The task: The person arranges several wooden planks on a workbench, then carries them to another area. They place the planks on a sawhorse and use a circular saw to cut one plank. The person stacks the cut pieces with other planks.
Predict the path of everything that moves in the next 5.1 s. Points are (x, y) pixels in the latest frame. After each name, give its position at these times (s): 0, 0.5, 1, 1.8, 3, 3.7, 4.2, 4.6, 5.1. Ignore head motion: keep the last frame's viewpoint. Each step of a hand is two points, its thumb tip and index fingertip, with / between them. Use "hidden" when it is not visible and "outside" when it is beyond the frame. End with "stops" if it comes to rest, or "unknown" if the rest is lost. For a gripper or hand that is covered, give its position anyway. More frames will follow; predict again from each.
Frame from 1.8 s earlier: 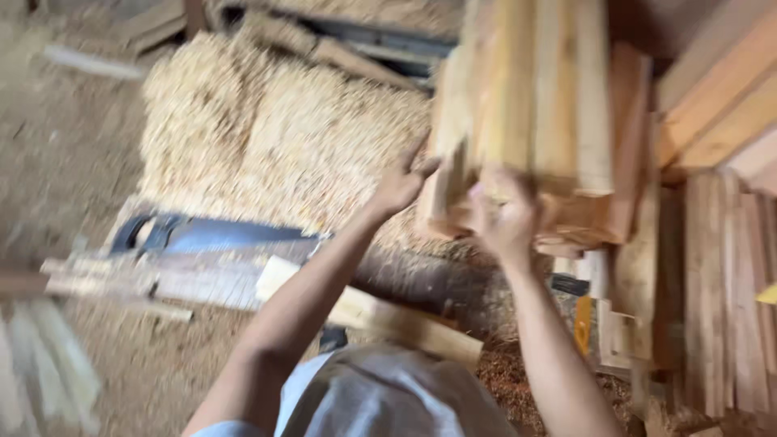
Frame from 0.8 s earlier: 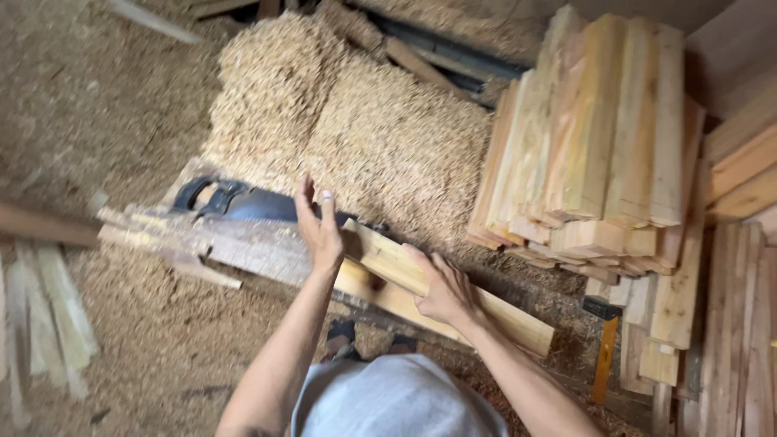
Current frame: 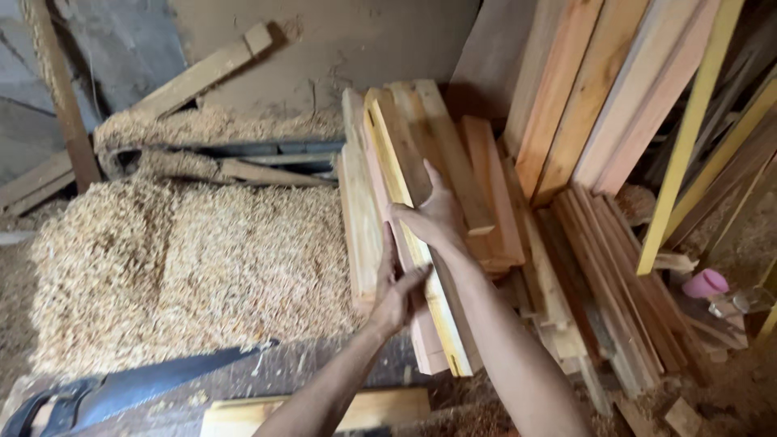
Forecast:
pale yellow wooden plank: (425, 231) (451, 213) (439, 166) (435, 148) stops
pinkish wooden plank: (395, 237) (418, 186) (416, 161) (401, 158) stops
pale knotted wooden plank: (318, 413) (318, 413) (318, 413) (318, 413) (335, 341) (486, 212) (468, 174) (464, 160) (476, 150)
golden yellow wooden plank: hidden hidden hidden hidden (309, 366) (415, 223) (409, 178) (406, 165) (408, 173)
left hand: (430, 265)/(385, 212) (418, 194)/(384, 164) (401, 165)/(385, 149) (321, 233)/(311, 221) (292, 336)/(300, 321) (419, 212)/(400, 191) (400, 159)/(380, 150) (400, 143)/(380, 136) (399, 153)/(398, 167)
right hand: (398, 211)/(431, 165) (426, 172)/(438, 154) (419, 125)/(429, 104) (366, 224)/(368, 219) (299, 362)/(308, 291) (463, 183)/(501, 147) (454, 136)/(468, 122) (445, 112)/(461, 102) (438, 142)/(448, 117)

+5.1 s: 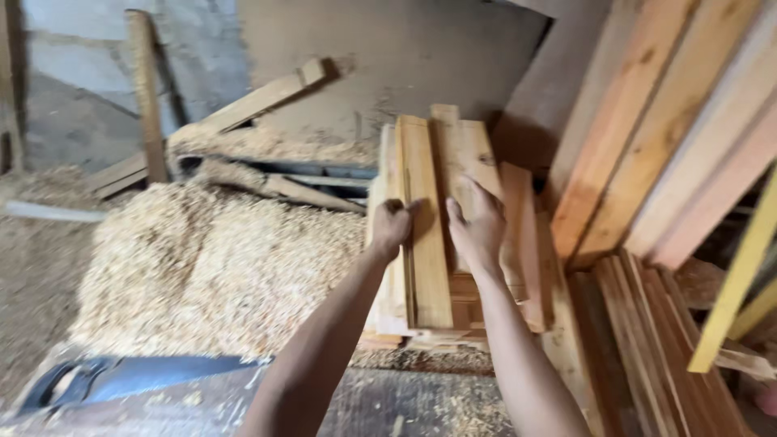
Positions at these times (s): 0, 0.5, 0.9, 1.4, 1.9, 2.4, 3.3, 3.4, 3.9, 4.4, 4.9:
pale knotted wooden plank: (492, 212) (470, 228) (470, 228) (470, 228) (470, 228) (470, 228) (470, 228) (470, 228) (470, 228) hidden hidden
golden yellow wooden plank: (424, 222) (306, 318) (268, 404) (241, 423) (203, 428) outside outside outside outside outside outside
hand saw with black handle: (140, 376) (140, 376) (140, 376) (140, 376) (140, 376) (140, 376) (140, 378) (130, 376) (160, 286) (159, 304) (159, 304)
left hand: (417, 201)/(415, 215) (301, 343)/(310, 299) (258, 430)/(277, 386) outside/(266, 398) outside/(229, 402) outside/(213, 425) (120, 383)/(135, 354) (121, 381)/(138, 361) (164, 325)/(141, 284) outside/(237, 411) outside
right hand: (451, 199)/(465, 175) (354, 283)/(368, 289) (364, 383)/(380, 378) outside/(348, 424) outside/(322, 423) outside outside outside/(302, 436) outside outside outside

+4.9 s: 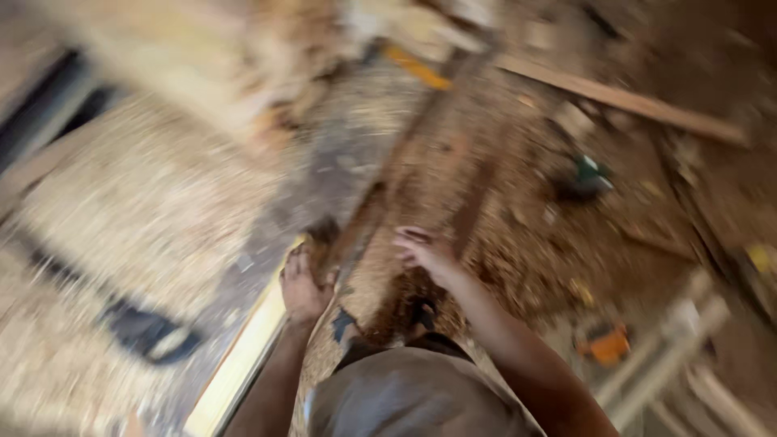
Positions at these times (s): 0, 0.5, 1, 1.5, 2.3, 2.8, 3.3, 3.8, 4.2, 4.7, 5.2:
green circular saw: (585, 177) (585, 177) (585, 177) (585, 177) (585, 177) (585, 184) (621, 174) (672, 90) (581, 76) (459, 149) (363, 174)
left hand: (339, 269)/(303, 242) (518, 226)/(514, 201) (607, 180)/(605, 168) (660, 121)/(655, 115) (642, 141)/(633, 141) (596, 135)/(589, 140) (619, 110)/(606, 117) (659, 33)/(644, 22) (526, 62)/(507, 53) (387, 198)/(363, 194) (350, 316)/(333, 319)
right hand: (398, 239)/(398, 230) (567, 248)/(555, 239) (634, 230)/(625, 223) (667, 170)/(658, 169) (600, 185)/(593, 189) (587, 172)/(579, 182) (619, 171)/(618, 174) (666, 108)/(659, 93) (592, 89)/(574, 73) (474, 156)/(447, 143) (369, 174)/(361, 168)

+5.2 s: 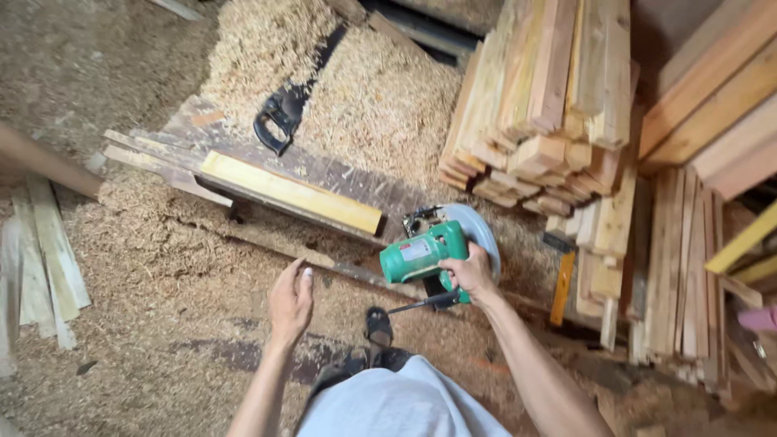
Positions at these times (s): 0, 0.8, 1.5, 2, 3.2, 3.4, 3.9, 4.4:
green circular saw: (439, 255) (391, 219) (369, 263) (360, 284) (398, 239) (406, 212) (403, 208) (396, 218)
left hand: (305, 271)/(299, 258) (317, 197)/(313, 190) (327, 249)/(340, 255) (321, 281)/(329, 276) (393, 199)/(388, 211) (388, 185)/(388, 193) (370, 200)/(377, 202) (383, 208)/(367, 206)
right hand: (442, 260)/(445, 253) (383, 233)/(374, 215) (357, 310)/(346, 289) (335, 326)/(327, 310) (383, 279)/(381, 259) (398, 261)/(386, 229) (379, 238)/(386, 235) (389, 271)/(381, 253)

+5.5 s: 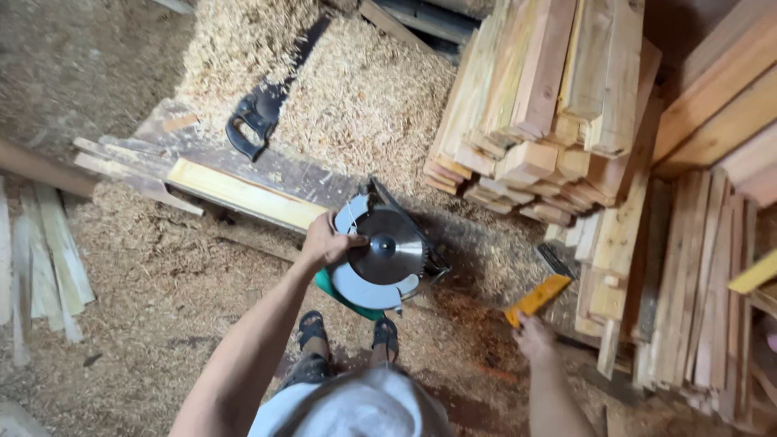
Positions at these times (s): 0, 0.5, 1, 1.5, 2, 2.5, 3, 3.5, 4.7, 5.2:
green circular saw: (376, 255) (369, 273) (366, 274) (364, 276) (365, 276) (365, 278) (364, 276) (363, 277) (366, 262) (383, 240)
orange try square: (540, 295) (509, 274) (473, 251) (462, 254) (464, 259) (461, 260) (461, 261) (460, 261) (500, 284) (499, 288)
left hand: (361, 240)/(346, 225) (357, 257)/(352, 231) (351, 263)/(348, 237) (350, 265)/(343, 243) (351, 266)/(344, 246) (350, 266)/(346, 245) (349, 267)/(344, 245) (349, 267)/(346, 244) (353, 247)/(350, 223) (372, 225)/(358, 213)
right hand: (515, 301)/(517, 299) (461, 273)/(461, 270) (432, 261)/(437, 257) (425, 268)/(428, 265) (429, 267)/(433, 263) (426, 267)/(431, 268) (425, 269)/(427, 268) (424, 268)/(427, 271) (484, 297)/(489, 302) (347, 304)/(357, 277)

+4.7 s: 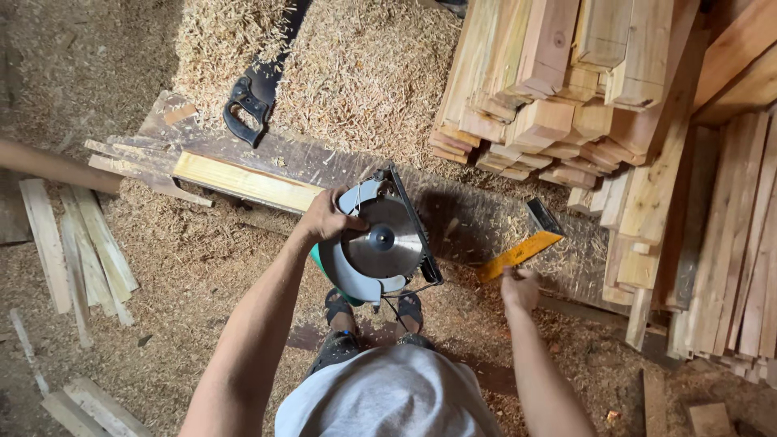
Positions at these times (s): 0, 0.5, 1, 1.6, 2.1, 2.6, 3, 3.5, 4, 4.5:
golden yellow wooden plank: (257, 186) (257, 186) (257, 186) (267, 194) (282, 206) (290, 201) (264, 190) (259, 186) (253, 187) (226, 181)
green circular saw: (376, 240) (390, 218) (399, 223) (401, 285) (352, 326) (358, 326) (353, 322) (318, 299) (281, 252) (273, 231)
left hand: (361, 227)/(357, 202) (380, 202)/(366, 190) (387, 202)/(372, 200) (327, 221)/(313, 184) (307, 233)/(317, 197) (317, 231)/(333, 196) (276, 221)/(299, 184) (281, 216)/(298, 179) (274, 217)/(279, 181) (260, 186)/(268, 178)
right hand: (506, 266)/(511, 271) (356, 288)/(363, 260) (363, 274)/(368, 243) (378, 301)/(395, 277) (391, 333)/(365, 324) (394, 331)/(370, 322) (392, 324)/(365, 318) (341, 305)/(330, 296) (284, 257)/(271, 269) (248, 216)/(255, 220)

